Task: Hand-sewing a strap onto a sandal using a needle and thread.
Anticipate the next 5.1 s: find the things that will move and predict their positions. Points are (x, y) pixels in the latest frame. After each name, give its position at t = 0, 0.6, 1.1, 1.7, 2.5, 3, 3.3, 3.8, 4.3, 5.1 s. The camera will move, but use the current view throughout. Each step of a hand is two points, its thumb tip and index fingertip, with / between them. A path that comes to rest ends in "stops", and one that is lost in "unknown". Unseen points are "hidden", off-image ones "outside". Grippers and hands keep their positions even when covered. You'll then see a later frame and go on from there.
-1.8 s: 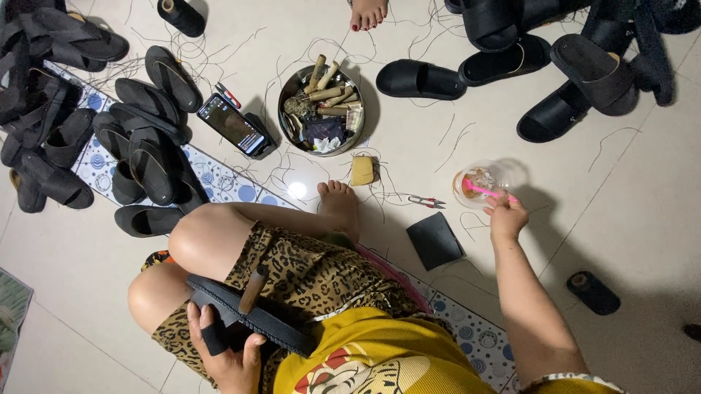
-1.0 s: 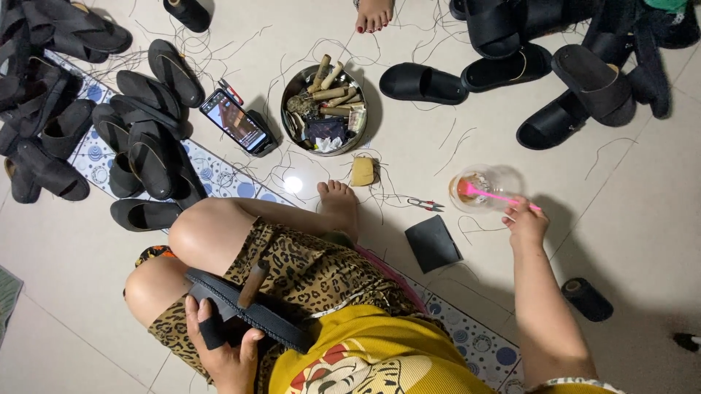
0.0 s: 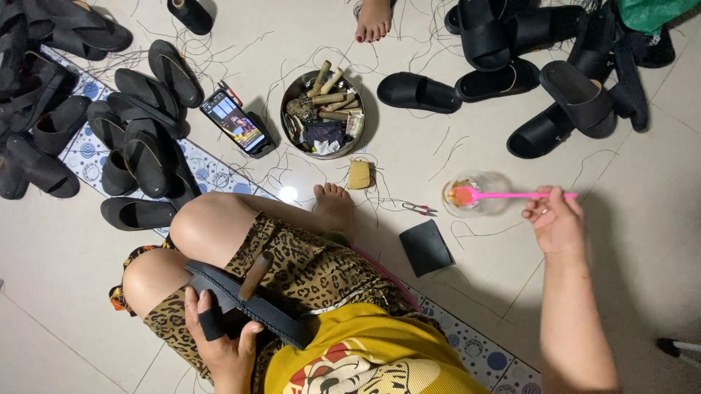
black slide sandal: (248, 304) (261, 299) (257, 301) (256, 299) (277, 309) (253, 328) (265, 320) (256, 299) (242, 304) (265, 300)
wooden-handled sewing awl: (255, 277) (255, 277) (255, 277) (255, 277) (255, 277) (246, 330) (254, 330) (254, 303) (314, 268) (268, 315)
pink plastic spoon: (513, 196) (585, 320) (648, 375) (499, 192) (138, 322) stops
black sewing thread: hidden hidden hidden hidden hidden hidden hidden hidden (277, 285) (274, 324)
left hand: (264, 320)/(207, 295) (280, 318)/(226, 290) (277, 320)/(219, 293) (277, 318)/(220, 292) (288, 335)/(245, 321) (256, 367)/(250, 369) outside/(227, 391) (257, 338)/(230, 317) (237, 333)/(220, 315) (255, 342)/(228, 315)
right hand: (556, 188)/(544, 190) (606, 265)/(582, 306) (609, 344)/(617, 345) (536, 188)/(530, 184) (394, 207)/(387, 193) (273, 332)/(258, 324) (274, 329)/(272, 322) (290, 308)/(260, 296) (345, 273)/(323, 263) (289, 325)/(276, 326)

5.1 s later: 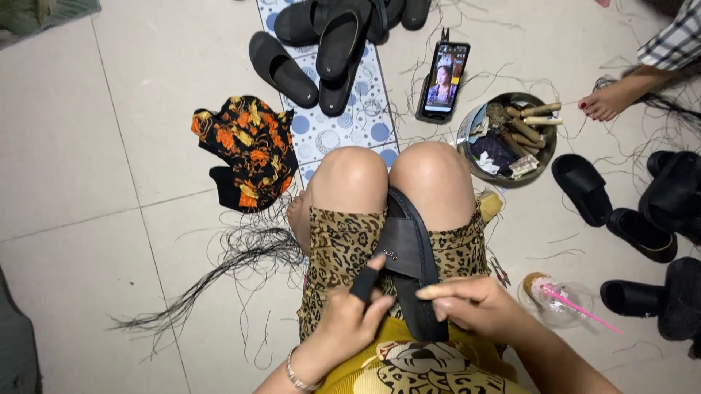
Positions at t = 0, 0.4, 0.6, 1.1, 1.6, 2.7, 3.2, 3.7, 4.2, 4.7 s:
wooden-handled sewing awl: (460, 298) (569, 223) (556, 226) (525, 232) (491, 239) (445, 272) (448, 277) (522, 302) (464, 279) (466, 282)
black sewing thread: (429, 298) (513, 227) (551, 255) (349, 285) (326, 271) hidden hidden (469, 297) (441, 272) (545, 270)
left hand: (390, 296)/(382, 254) (371, 297)/(380, 275) (352, 323)/(343, 331) (294, 262)/(318, 271) (257, 253)/(267, 265) (429, 300)/(404, 237) (398, 313)/(401, 302) (360, 271)/(354, 250) (359, 278)/(362, 262) (311, 271)/(303, 248)
right hand: (441, 308)/(423, 298) (548, 215)/(554, 214) (691, 211)/(693, 203) (453, 319)/(445, 315) (472, 234)/(472, 233) (425, 277)/(433, 269) (428, 285)/(440, 276) (512, 311)/(505, 293) (453, 269)/(442, 253) (634, 204)/(639, 197)

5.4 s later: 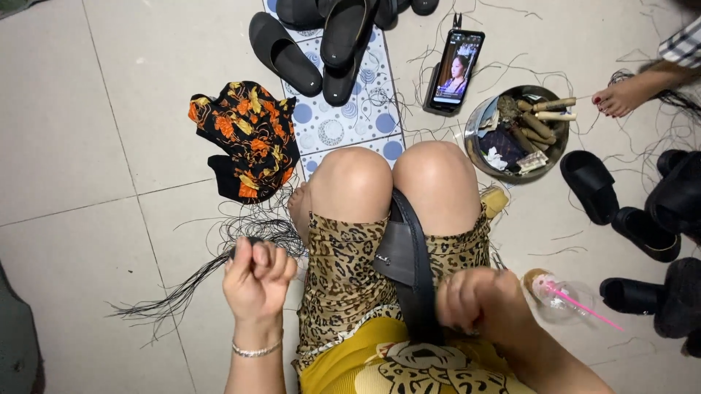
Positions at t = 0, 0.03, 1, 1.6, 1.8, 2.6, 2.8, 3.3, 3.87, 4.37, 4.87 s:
wooden-handled sewing awl: (473, 298) (473, 285) (471, 278) (455, 281) (450, 279) (453, 284) (450, 280) (449, 271) (450, 273) (452, 268) (472, 288)
left hand: (238, 241)/(253, 267) (238, 237)/(252, 261) (435, 302)/(411, 230) (397, 288)/(381, 265) (389, 327)/(395, 313) (368, 323)/(365, 325) (371, 338)/(368, 330) (377, 293)/(380, 280) (379, 278)/(376, 272) (399, 288)/(405, 283) (407, 293)/(399, 254)
right hand: (484, 271)/(479, 313) (475, 259)/(480, 295) (490, 295)/(448, 266) (443, 284)/(444, 265) (440, 280)/(437, 264) (440, 285)/(438, 274) (440, 281)/(438, 271) (439, 278)/(437, 269) (440, 278)/(436, 268) (445, 276)/(447, 270) (472, 308)/(448, 279)

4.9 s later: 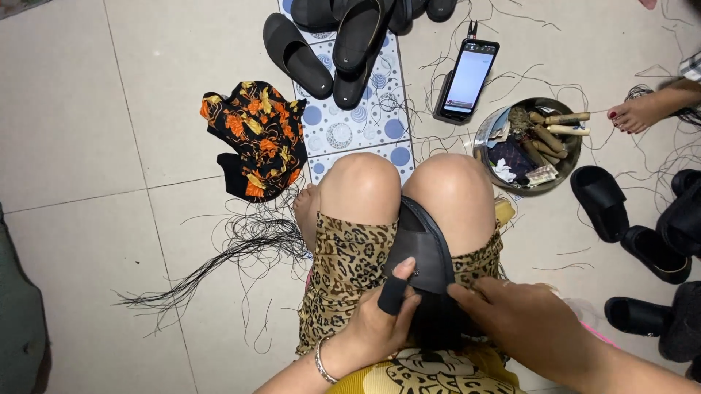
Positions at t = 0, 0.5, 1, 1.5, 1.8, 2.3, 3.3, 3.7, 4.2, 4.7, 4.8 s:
wooden-handled sewing awl: (480, 298) (499, 299) (479, 298) (507, 280) (525, 269) (557, 249) (458, 281) (455, 285) (532, 291) (497, 285) (481, 286)
black sewing thread: hidden (459, 292) (455, 288) (407, 278) (377, 271) (306, 217) hidden hidden (475, 278) (461, 272) (455, 274)
left hand: (414, 298)/(409, 259) (395, 282)/(388, 258) (395, 301)/(395, 281) (388, 323)/(404, 328) (354, 247)/(362, 243) (265, 202)/(274, 205) (443, 301)/(418, 229) (394, 329)/(397, 324) (405, 287)/(400, 270) (396, 293)/(390, 273) (394, 293)/(389, 271)
right hand: (478, 317)/(455, 287) (478, 302)/(475, 304) (466, 285)/(459, 272) outside/(696, 226) (464, 326)/(458, 317) (538, 237)/(542, 219) (452, 292)/(450, 276) (449, 295)/(447, 279) (535, 304)/(506, 266) (485, 279)/(472, 261) (469, 282)/(462, 269)

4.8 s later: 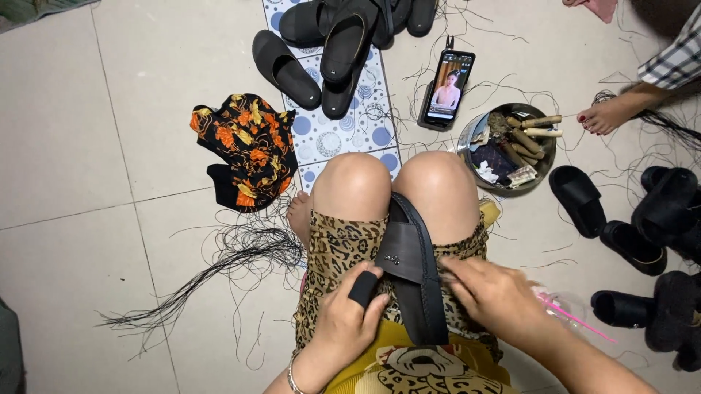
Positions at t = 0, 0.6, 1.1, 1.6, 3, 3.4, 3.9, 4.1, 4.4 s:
wooden-handled sewing awl: (467, 282) (468, 272) (468, 262) (464, 283) (441, 276) (443, 271) (536, 283) (516, 278) (483, 297)
black sewing thread: (440, 271) (330, 256) (322, 257) hidden hidden hidden (471, 267) (458, 265) (433, 265)
left hand: (382, 294)/(376, 272) (245, 242)/(264, 258) (223, 212)/(249, 223) (374, 270)/(337, 220) (396, 331)/(397, 317) (403, 291)/(393, 257) (384, 283)/(375, 251) (360, 275)/(345, 244) (364, 280)/(358, 258)
right hand: (455, 280)/(448, 267) (564, 261)/(564, 225) (477, 246)/(473, 287) (473, 294)/(442, 272) (439, 280)/(436, 267) (431, 278)/(436, 273) (530, 298)/(498, 264) (494, 298)/(479, 265) (459, 297)/(458, 294)

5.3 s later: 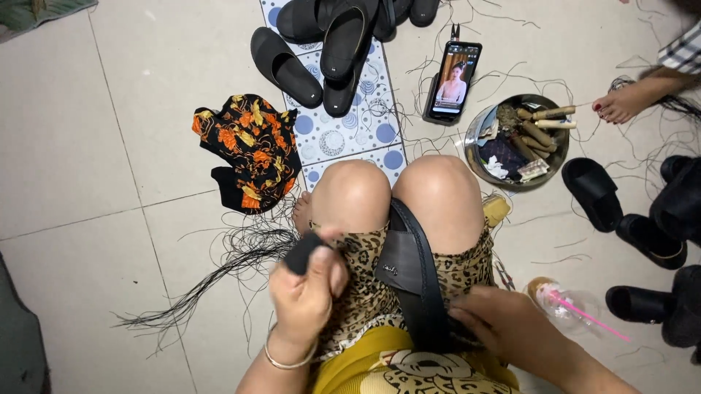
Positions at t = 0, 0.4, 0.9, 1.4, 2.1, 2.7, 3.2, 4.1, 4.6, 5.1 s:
wooden-handled sewing awl: (478, 315) (488, 271) (468, 290) (447, 282) (443, 285) (483, 288) (471, 281) (487, 301) (542, 245) (470, 283)
black sewing thread: (361, 274) (327, 262) hidden hidden hidden (446, 285) (441, 276) (360, 277) (308, 252) hidden
left hand: (326, 249)/(337, 233) (241, 215)/(261, 215) (422, 309)/(394, 239) (432, 305)/(402, 238) (391, 292)/(388, 282) (360, 291)/(359, 275) (347, 289)/(357, 281) (279, 277)/(313, 291) (260, 241)/(254, 234) (427, 310)/(407, 237)
right hand: (461, 314)/(453, 301) (494, 236)/(481, 259) (470, 305)/(440, 277) (439, 294)/(434, 273) (434, 286)/(440, 276) (442, 273)/(422, 251) (463, 266)/(457, 264) (463, 312)/(456, 310) (524, 239)/(525, 202) (479, 297)/(444, 272)

